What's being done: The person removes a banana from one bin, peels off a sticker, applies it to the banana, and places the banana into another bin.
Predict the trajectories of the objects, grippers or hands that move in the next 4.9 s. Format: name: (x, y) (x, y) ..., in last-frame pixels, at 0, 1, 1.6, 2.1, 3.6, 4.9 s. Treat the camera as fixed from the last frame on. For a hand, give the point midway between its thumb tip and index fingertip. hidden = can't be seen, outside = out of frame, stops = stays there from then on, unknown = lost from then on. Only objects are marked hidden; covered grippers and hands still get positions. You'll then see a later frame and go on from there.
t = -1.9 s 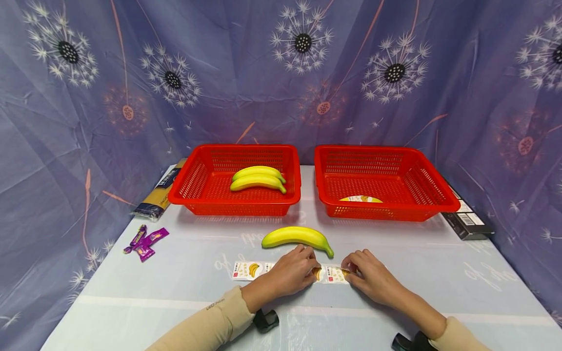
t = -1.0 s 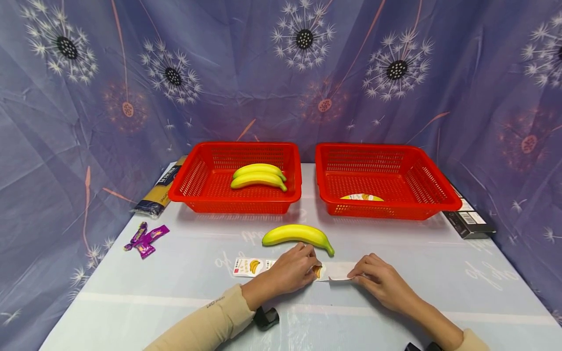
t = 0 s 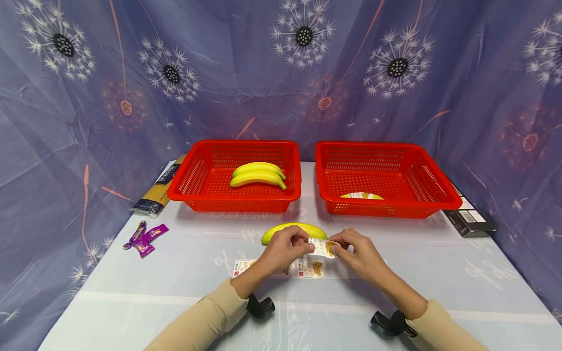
white sticker with banana picture: (322, 248) (300, 228) stops
left hand: (312, 247) (288, 228) (290, 231) stops
right hand: (330, 250) (309, 232) (307, 231) (305, 234) stops

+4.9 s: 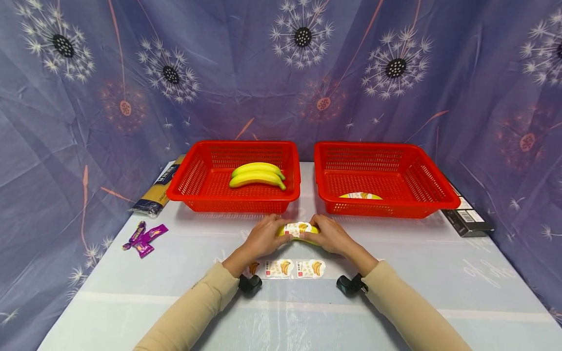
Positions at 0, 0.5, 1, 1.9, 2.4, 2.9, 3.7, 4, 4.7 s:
right hand: (306, 236) (304, 235) (306, 235) (295, 232) (299, 233) (305, 235) (305, 237) (306, 237) (303, 233)

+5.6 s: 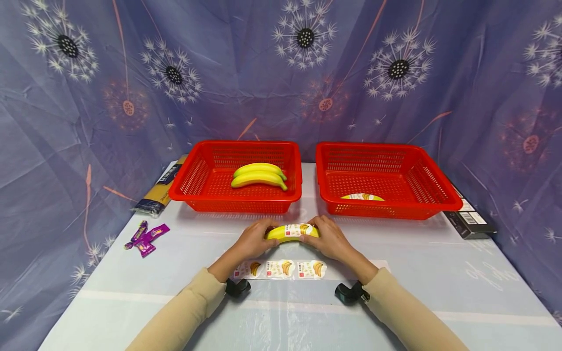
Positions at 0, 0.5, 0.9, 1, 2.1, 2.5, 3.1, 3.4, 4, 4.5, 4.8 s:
yellow banana: (299, 232) (298, 233) (299, 233) (299, 233) (323, 211) (364, 175) (373, 176) (373, 185) (369, 194) stops
white sticker with banana picture: (299, 230) (298, 231) (298, 230) (298, 231) (319, 208) (357, 172) (370, 173) (372, 183) (370, 192) stops
left hand: (279, 237) (277, 239) (277, 238) (277, 238) (296, 220) (334, 184) (351, 180) (352, 189) (350, 195) (349, 192) (351, 179)
right hand: (305, 234) (310, 233) (351, 221) (365, 215) (390, 207) (390, 208) (391, 208) (391, 208) (391, 209) (391, 208) (386, 209)

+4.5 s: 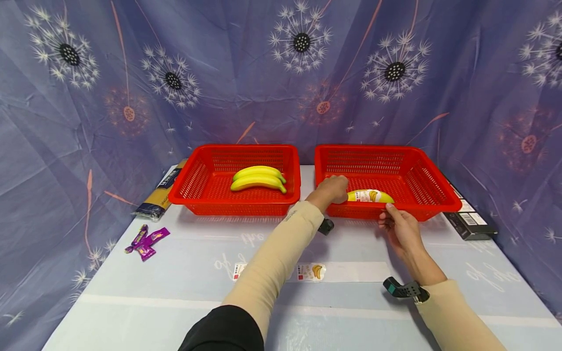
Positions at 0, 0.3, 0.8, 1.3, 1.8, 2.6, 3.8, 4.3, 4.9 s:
yellow banana: (258, 181) (258, 181) (258, 181) (258, 181) (258, 181) (259, 181) (253, 169) (262, 227) (296, 238)
left hand: (347, 194) (349, 181) (302, 159) (253, 159) (242, 170) (244, 181) (231, 182) (242, 234) (277, 243)
right hand: (389, 209) (384, 210) (342, 213) (303, 201) (294, 188) stops

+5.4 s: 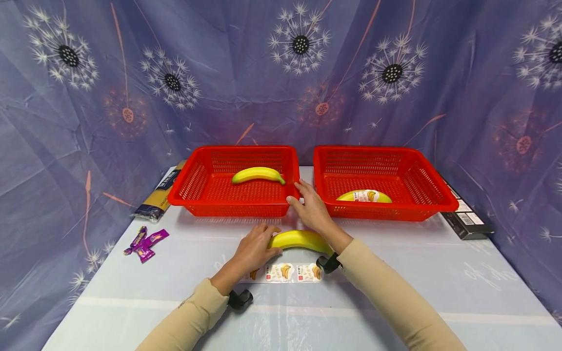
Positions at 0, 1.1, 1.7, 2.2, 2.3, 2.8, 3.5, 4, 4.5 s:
white sticker with banana picture: (310, 273) (310, 273) (310, 273) (310, 273) (310, 273) (310, 274) (310, 276) (308, 253) (303, 240)
left hand: (281, 244) (287, 275) (287, 276) (287, 276) (287, 276) (287, 276) (287, 275) (292, 254) (293, 244)
right hand: (291, 191) (314, 271) (316, 278) (316, 273) (317, 273) (316, 275) (320, 280) (317, 256) (310, 242)

